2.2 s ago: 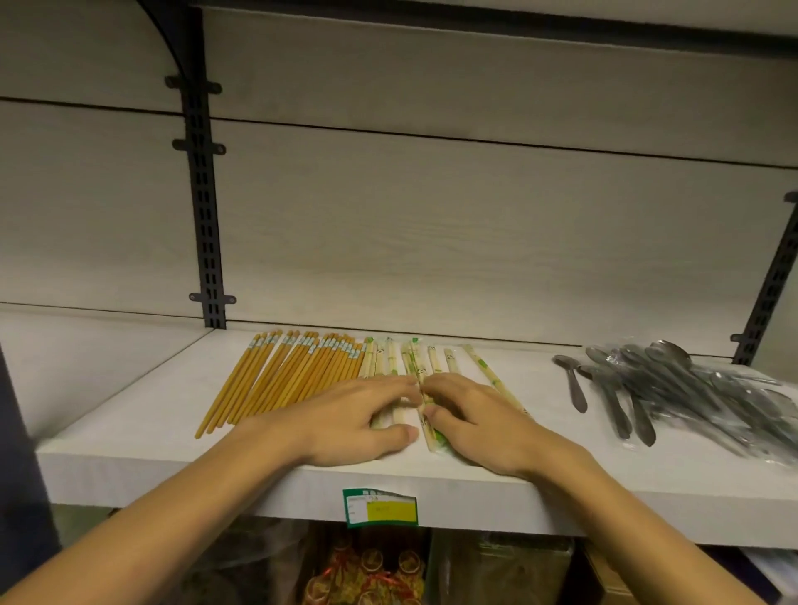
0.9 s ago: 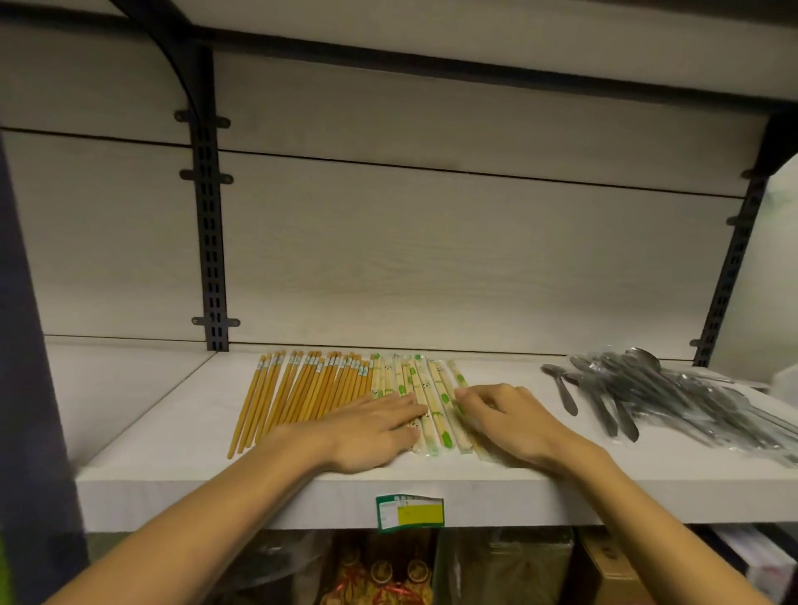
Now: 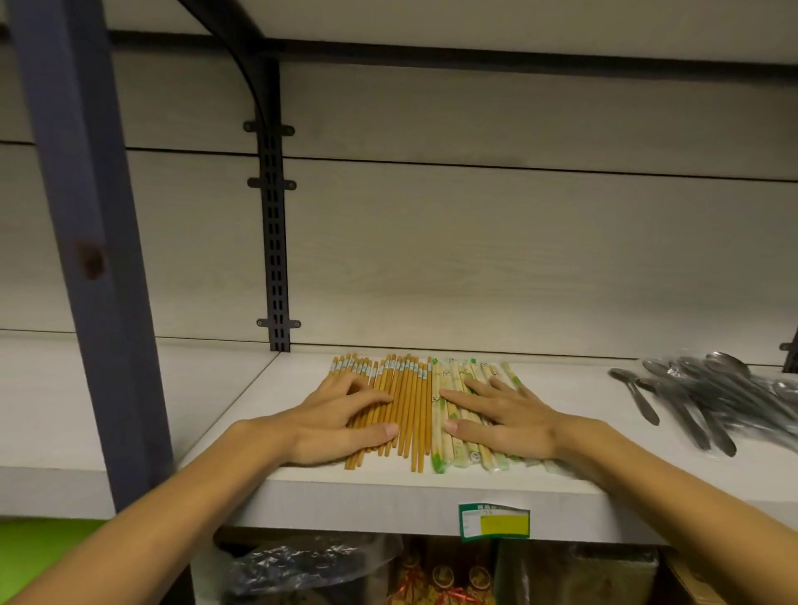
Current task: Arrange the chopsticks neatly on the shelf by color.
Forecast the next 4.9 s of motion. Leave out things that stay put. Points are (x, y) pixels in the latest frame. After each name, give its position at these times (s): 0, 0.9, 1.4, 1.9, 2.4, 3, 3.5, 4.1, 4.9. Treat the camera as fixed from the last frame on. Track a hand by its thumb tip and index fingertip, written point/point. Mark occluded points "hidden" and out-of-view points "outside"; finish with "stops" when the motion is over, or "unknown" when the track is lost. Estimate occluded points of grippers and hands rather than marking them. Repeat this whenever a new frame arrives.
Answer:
left hand: (398, 424)/(400, 396) (414, 444)/(425, 406) (436, 436)/(441, 399) (438, 446)/(443, 412) (429, 427)/(434, 408) (420, 435)/(410, 393) (411, 429)/(407, 393) (426, 439)/(425, 398) (412, 416)/(414, 386)
right hand: (447, 425)/(439, 390) (435, 422)/(429, 387) (438, 423)/(432, 390) (434, 416)/(434, 382) (451, 411)/(445, 376) (443, 427)/(441, 391) (442, 422)/(438, 389) (434, 429)/(431, 393) (471, 414)/(471, 379)

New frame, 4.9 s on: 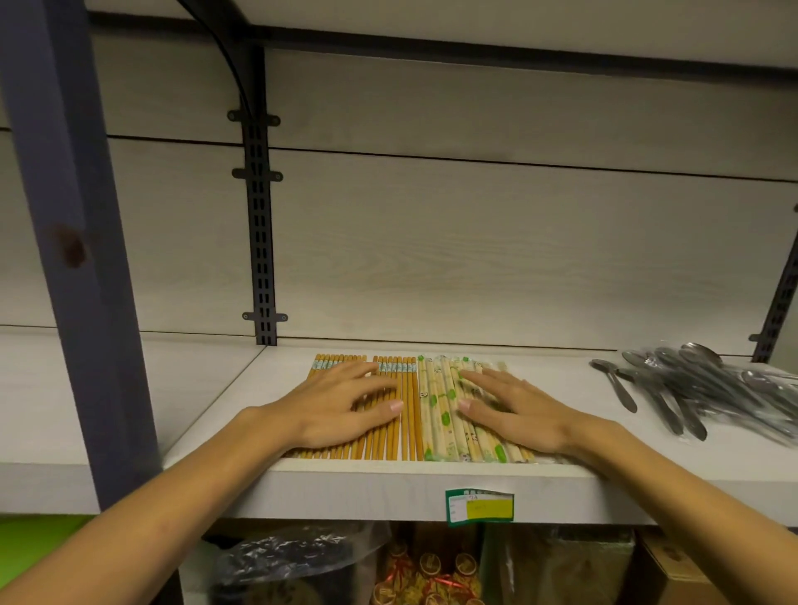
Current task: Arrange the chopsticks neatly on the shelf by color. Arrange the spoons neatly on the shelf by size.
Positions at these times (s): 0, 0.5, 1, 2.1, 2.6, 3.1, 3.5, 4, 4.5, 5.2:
brown wooden chopsticks: (368, 402) (365, 402) (366, 401) (355, 401) (336, 375) stops
pale chopsticks in green-printed wrappers: (466, 407) (465, 406) (464, 406) (449, 407) (450, 400) stops
left hand: (400, 406)/(402, 377) (402, 418)/(401, 378) (407, 429)/(423, 401) (396, 424)/(406, 390) (495, 391)/(487, 362) (703, 435)/(668, 407) (714, 417)/(672, 397) (728, 405)/(685, 403) (720, 360)/(687, 362) (694, 355)/(679, 362)
right hand: (457, 403)/(458, 371) (436, 414)/(427, 380) (431, 419)/(417, 389) (421, 406)/(414, 377) (567, 392)/(571, 358) outside outside (743, 374)/(734, 371) (726, 349)/(716, 341) (750, 311)/(747, 316)

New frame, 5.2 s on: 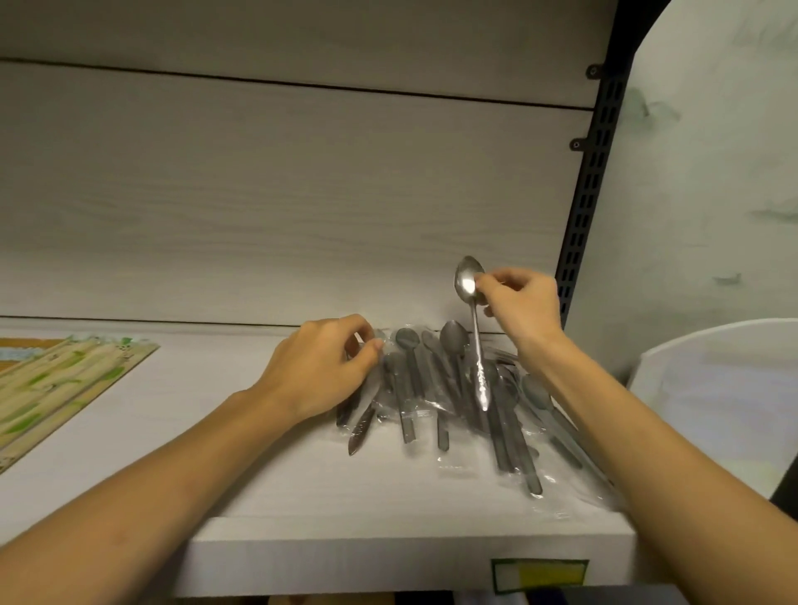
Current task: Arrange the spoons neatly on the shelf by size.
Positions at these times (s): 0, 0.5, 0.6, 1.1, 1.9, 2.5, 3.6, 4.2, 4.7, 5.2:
steel spoon with patterned handle: (475, 322) (421, 332) (410, 331) (383, 315) (403, 339) (295, 283) (292, 304) (299, 310) (294, 305) (290, 307)
steel spoon with patterned handle: hidden hidden hidden (464, 364) (414, 341) (295, 283) (292, 304) hidden hidden hidden
steel spoon with patterned handle: hidden hidden hidden hidden hidden hidden (327, 300) (302, 313) (294, 305) (290, 307)
left hand: (380, 337)/(372, 346) (414, 348)/(410, 326) (415, 353)/(411, 330) (387, 327)/(388, 311) (419, 367)/(421, 336) (300, 312)/(299, 290) (302, 329)/(299, 307) (307, 345)/(310, 312) (288, 334)/(297, 299) (293, 337)/(297, 301)
right hand: (479, 278)/(473, 286) (435, 283)/(441, 289) (432, 282)/(437, 291) (450, 324)/(456, 330) (441, 279)/(447, 292) (418, 304)/(421, 303) (323, 306)/(326, 295) (296, 318)/(308, 317) (328, 366)/(342, 348) (326, 363)/(332, 351)

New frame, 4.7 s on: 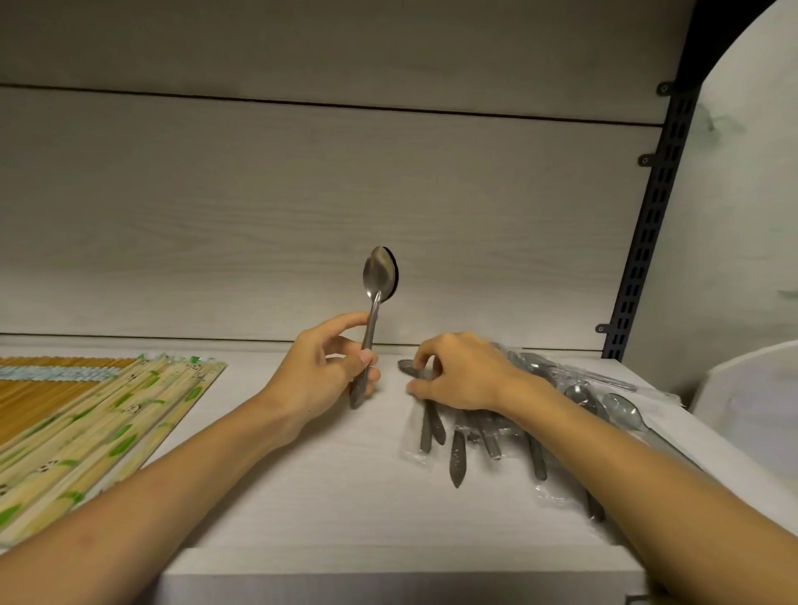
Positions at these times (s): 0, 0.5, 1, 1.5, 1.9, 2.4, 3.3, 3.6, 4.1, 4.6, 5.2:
steel spoon with patterned handle: (372, 324) (369, 327) (352, 324) (375, 322) (390, 330) (359, 320) (396, 348) (401, 326) (405, 338) (399, 343) (401, 347)
steel spoon with patterned handle: (372, 324) (369, 327) (352, 324) (375, 322) hidden hidden hidden hidden hidden hidden hidden
steel spoon with patterned handle: (429, 399) (418, 398) (415, 393) (405, 332) (397, 334) (359, 320) (396, 348) (402, 327) (406, 338) (399, 344) (401, 347)
pile of plastic-wrapped gray spoons: (530, 414) (530, 414) (530, 414) (530, 414) (530, 414) (530, 414) (521, 418) (505, 403) (484, 390) (497, 394) (497, 409)
left hand: (367, 353)/(373, 318) (373, 356)/(375, 319) (357, 350)/(354, 318) (379, 353)/(381, 317) (394, 364)/(397, 325) (363, 345)/(366, 313) (397, 380)/(405, 349) (403, 357)/(406, 327) (411, 366)/(409, 339) (404, 368)/(403, 342) (406, 369)/(404, 344)
right hand: (403, 385)/(412, 366) (401, 382)/(402, 369) (399, 387)/(388, 366) (403, 332)/(405, 318) (398, 335)/(398, 320) (452, 290)/(454, 283) (505, 393)/(496, 377) (553, 466)/(527, 406) (505, 421)/(491, 381) (579, 406)/(573, 381) (538, 421)/(504, 392)

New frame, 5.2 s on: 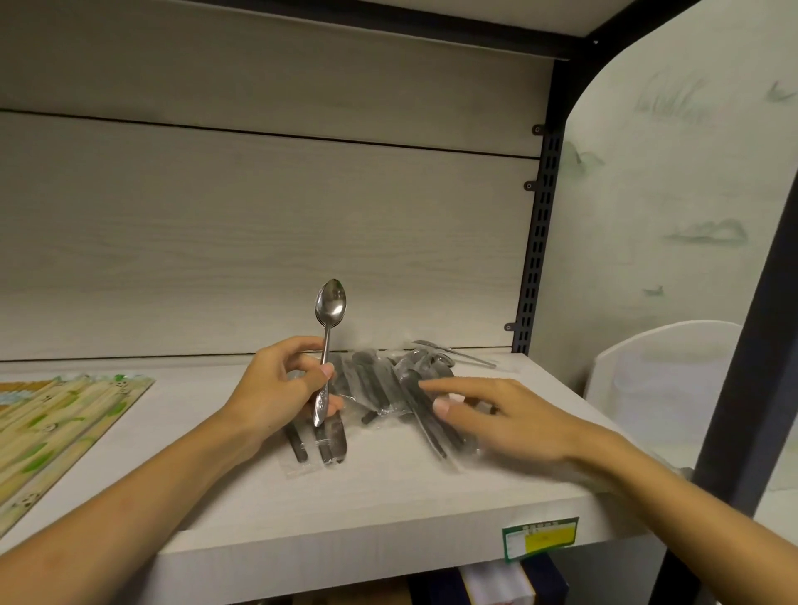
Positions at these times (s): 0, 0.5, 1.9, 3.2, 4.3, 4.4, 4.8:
steel spoon with patterned handle: (325, 349) (328, 351) (361, 336) (359, 340) (353, 325) (350, 324) (381, 333)
steel spoon with patterned handle: hidden hidden (373, 342) (359, 340) (353, 325) (350, 324) hidden
steel spoon with patterned handle: hidden hidden hidden hidden (422, 303) (430, 280) (382, 344)
left hand: (330, 369)/(329, 346) (334, 370)/(334, 348) (370, 366)/(373, 331) (361, 360)/(362, 336) (355, 348)/(353, 319) (353, 347)/(352, 318) (376, 365)/(386, 335)
right hand: (435, 400)/(413, 381) (443, 375)/(453, 364) (382, 279)/(390, 284) (427, 372)/(417, 352) (449, 265)/(452, 256) (462, 251)/(469, 241) (399, 304)/(406, 296)

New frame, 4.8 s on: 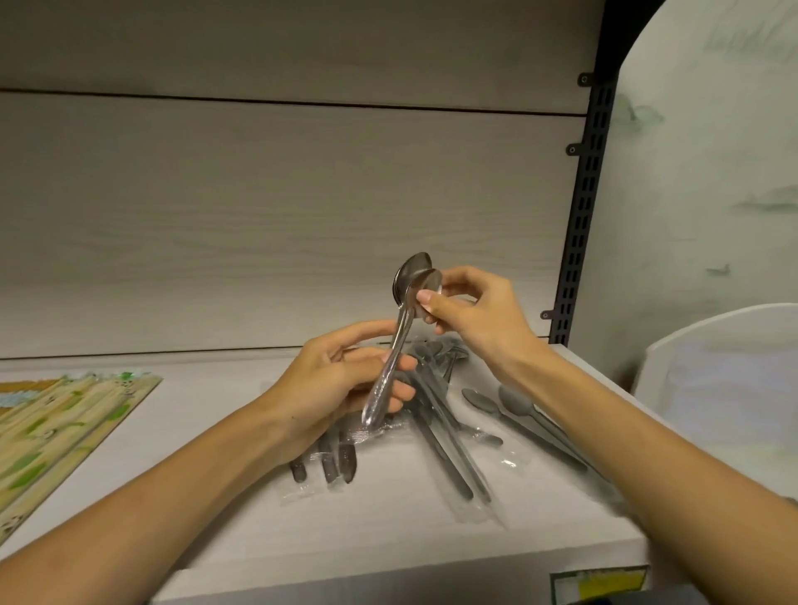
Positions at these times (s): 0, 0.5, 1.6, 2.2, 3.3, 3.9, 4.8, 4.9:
steel spoon with patterned handle: (399, 328) (401, 350) (394, 335) (390, 337) (381, 344) (385, 345) (375, 318) (372, 312)
steel spoon with patterned handle: (401, 339) (405, 348) (404, 346) (390, 337) (381, 344) (385, 345) (375, 318) (372, 312)
small steel spoon: hidden hidden hidden hidden hidden (483, 387) (466, 321) (464, 320)
left hand: (394, 366)/(405, 330) (397, 355)/(416, 345) (384, 356)/(402, 333) (379, 359)/(394, 336) (371, 362)/(382, 354) (373, 363)/(382, 352) (371, 345)/(380, 325) (370, 337)/(378, 317)
right hand: (420, 294)/(428, 284) (431, 302)/(435, 272) (445, 301)/(445, 301) (446, 300)/(447, 299) (457, 371)/(438, 368) (461, 373)/(465, 364) (447, 309)/(443, 296) (440, 311)/(436, 298)

